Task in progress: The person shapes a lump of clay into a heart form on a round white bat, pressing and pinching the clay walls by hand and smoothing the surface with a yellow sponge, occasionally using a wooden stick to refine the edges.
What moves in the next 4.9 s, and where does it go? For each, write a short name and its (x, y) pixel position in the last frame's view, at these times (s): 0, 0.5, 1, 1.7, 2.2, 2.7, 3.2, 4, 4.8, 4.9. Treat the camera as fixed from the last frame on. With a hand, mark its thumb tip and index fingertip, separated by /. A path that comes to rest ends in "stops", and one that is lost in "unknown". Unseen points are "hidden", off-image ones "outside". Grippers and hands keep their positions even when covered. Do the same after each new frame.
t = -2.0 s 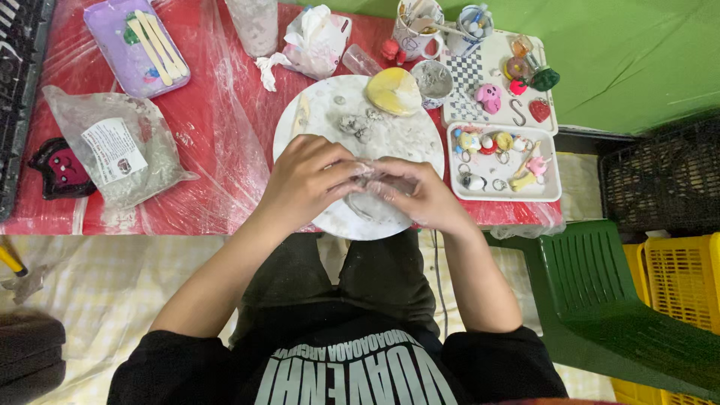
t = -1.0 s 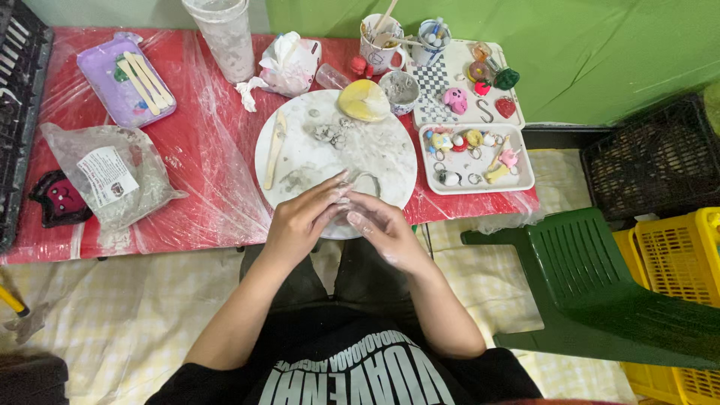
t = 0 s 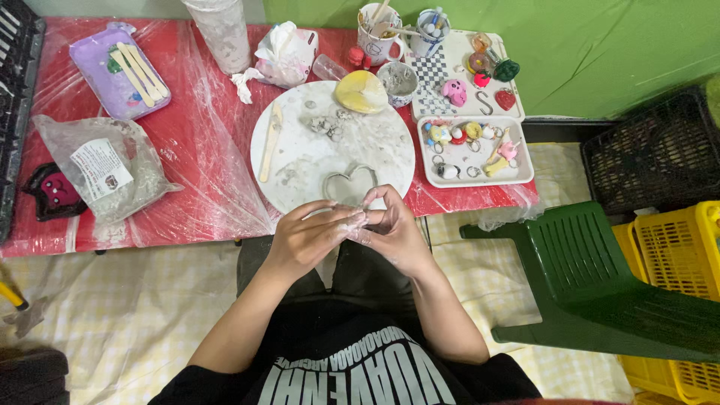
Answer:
small gray clay strip: (361, 218) (364, 219) (364, 219) (364, 220) (365, 224) (375, 217) (376, 216) (374, 219) (376, 223) (373, 218)
left hand: (350, 231)/(353, 223) (354, 233)/(359, 222) (352, 234)/(356, 219) (357, 234)/(359, 207) (356, 234)/(345, 193) (357, 240)/(362, 204) (359, 237)/(362, 219) (359, 236)/(356, 198) (364, 234)/(356, 203) (364, 236)/(359, 206)
right hand: (352, 230)/(366, 205) (358, 229)/(371, 207) (356, 233)/(367, 205) (361, 234)/(374, 205) (364, 229)/(376, 210) (364, 235)/(384, 216) (363, 232)/(385, 210) (362, 233)/(389, 210) (366, 228)/(396, 209) (375, 224)/(401, 208)

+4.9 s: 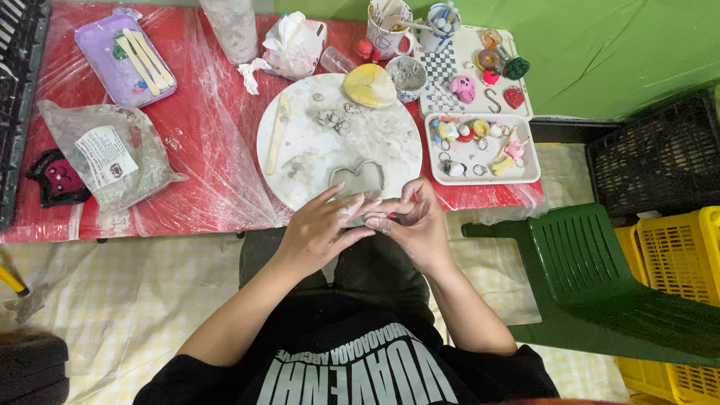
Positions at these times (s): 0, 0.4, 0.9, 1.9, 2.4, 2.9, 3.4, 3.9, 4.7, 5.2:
small gray clay strip: (377, 214) (373, 218) (362, 223) (360, 220) (361, 220) (361, 220) (359, 224) (358, 227) (365, 236) (370, 239)
left hand: (368, 232)/(364, 202) (363, 225)/(367, 214) (360, 226)/(356, 236) (357, 230)/(348, 226) (357, 229)/(354, 215) (353, 229)/(354, 219) (353, 230)/(362, 227) (356, 234)/(364, 232) (361, 241)/(369, 236) (370, 250)/(372, 228)
right hand: (378, 220)/(405, 204) (377, 232)/(395, 213) (367, 234)/(375, 221) (364, 227)/(366, 227) (369, 228)/(373, 219) (365, 233)/(366, 214) (358, 236)/(360, 215) (359, 239)/(357, 221) (358, 246)/(357, 227) (382, 249)/(382, 236)

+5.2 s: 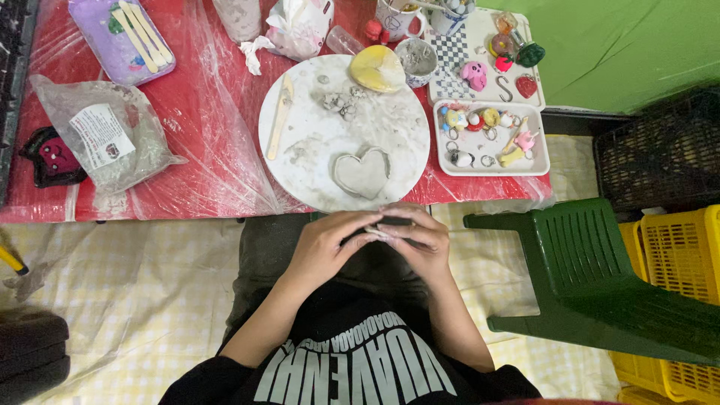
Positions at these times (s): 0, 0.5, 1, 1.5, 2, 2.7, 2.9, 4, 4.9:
small gray clay strip: (372, 228) (370, 227) (371, 226) (371, 225) (405, 207) (347, 199) (348, 195) stops
left hand: (372, 239)/(375, 218) (366, 231)/(362, 221) (364, 229)/(356, 222) (363, 228)/(356, 221) (337, 204)/(341, 192) (342, 214)/(339, 189) (344, 206)/(340, 191) (341, 200)/(326, 158) (339, 197)/(335, 189)
right hand: (384, 239)/(384, 226) (378, 232)/(379, 225) (377, 234)/(375, 222) (374, 230)/(374, 222) (407, 213)/(410, 207) (360, 205)/(356, 194) (361, 204)/(355, 185) (355, 200)/(346, 177) (353, 198)/(348, 186)

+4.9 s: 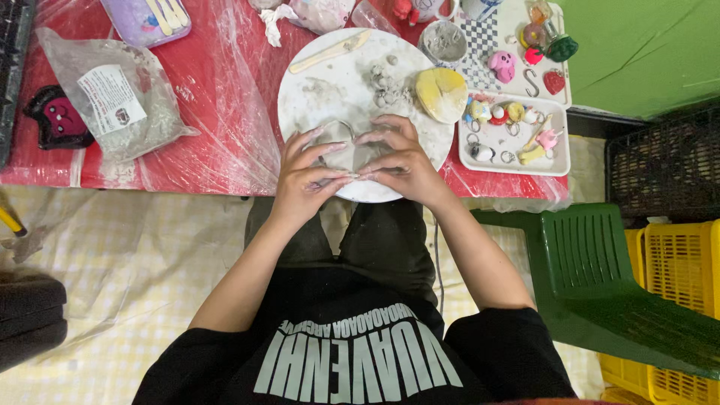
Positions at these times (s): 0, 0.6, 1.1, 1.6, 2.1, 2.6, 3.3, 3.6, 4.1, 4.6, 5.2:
left hand: (350, 182)/(346, 173) (347, 184)/(347, 175) (356, 182)/(351, 174) (349, 186)/(346, 172) (349, 184)/(345, 176) (350, 186)/(347, 178) (351, 185)/(348, 178) (354, 184)/(351, 166) (371, 181)/(365, 175) (371, 180)/(362, 176) (365, 185)/(360, 176)
right hand: (364, 184)/(360, 171) (361, 183)/(358, 172) (371, 181)/(363, 170) (371, 185)/(364, 164) (368, 206)/(383, 199) (368, 212)/(377, 195) (380, 205)/(394, 190) (392, 199)/(438, 163) (396, 189)/(416, 183) (394, 192)/(415, 186) (377, 205)/(396, 197)

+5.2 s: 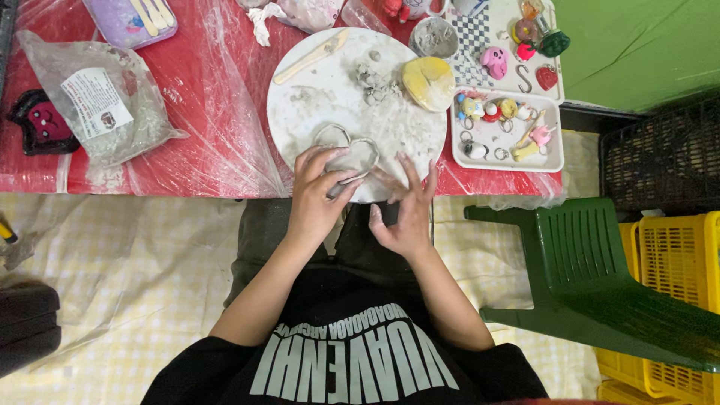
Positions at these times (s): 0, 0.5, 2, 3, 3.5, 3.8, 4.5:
heart-shaped clay dish: (345, 154) (345, 154) (350, 157) (359, 160) stops
left hand: (359, 185)/(354, 175) (356, 186)/(351, 176) (333, 181)/(320, 148) (343, 161)/(331, 120) (340, 163)/(328, 124) (341, 170)/(330, 132) (344, 186)/(345, 160)
right hand: (371, 204)/(390, 196) (371, 207)/(391, 196) (396, 160)/(410, 149) (371, 149)/(397, 144) (361, 140)/(384, 137) (397, 155)/(422, 153) (373, 194)/(372, 181)

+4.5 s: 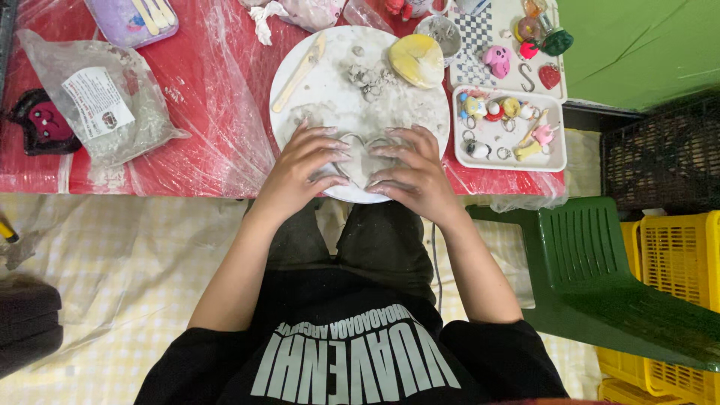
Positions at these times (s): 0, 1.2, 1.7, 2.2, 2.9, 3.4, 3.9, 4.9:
small gray clay lump: hidden hidden hidden (356, 84) (362, 99) (350, 139) (357, 156) (366, 190)
left hand: (345, 186)/(347, 159) (345, 188)/(347, 157) (339, 166)/(343, 144) (355, 94)/(355, 69) (334, 87)/(331, 75) (339, 140)/(343, 129) (345, 157)/(363, 156) (360, 193)/(374, 192)
right hand: (374, 194)/(374, 180) (393, 188)/(403, 173) (413, 139)/(413, 125) (369, 97)/(367, 79) (367, 115)/(369, 98) (353, 156)/(352, 121) (367, 169)/(364, 149) (361, 198)/(373, 167)

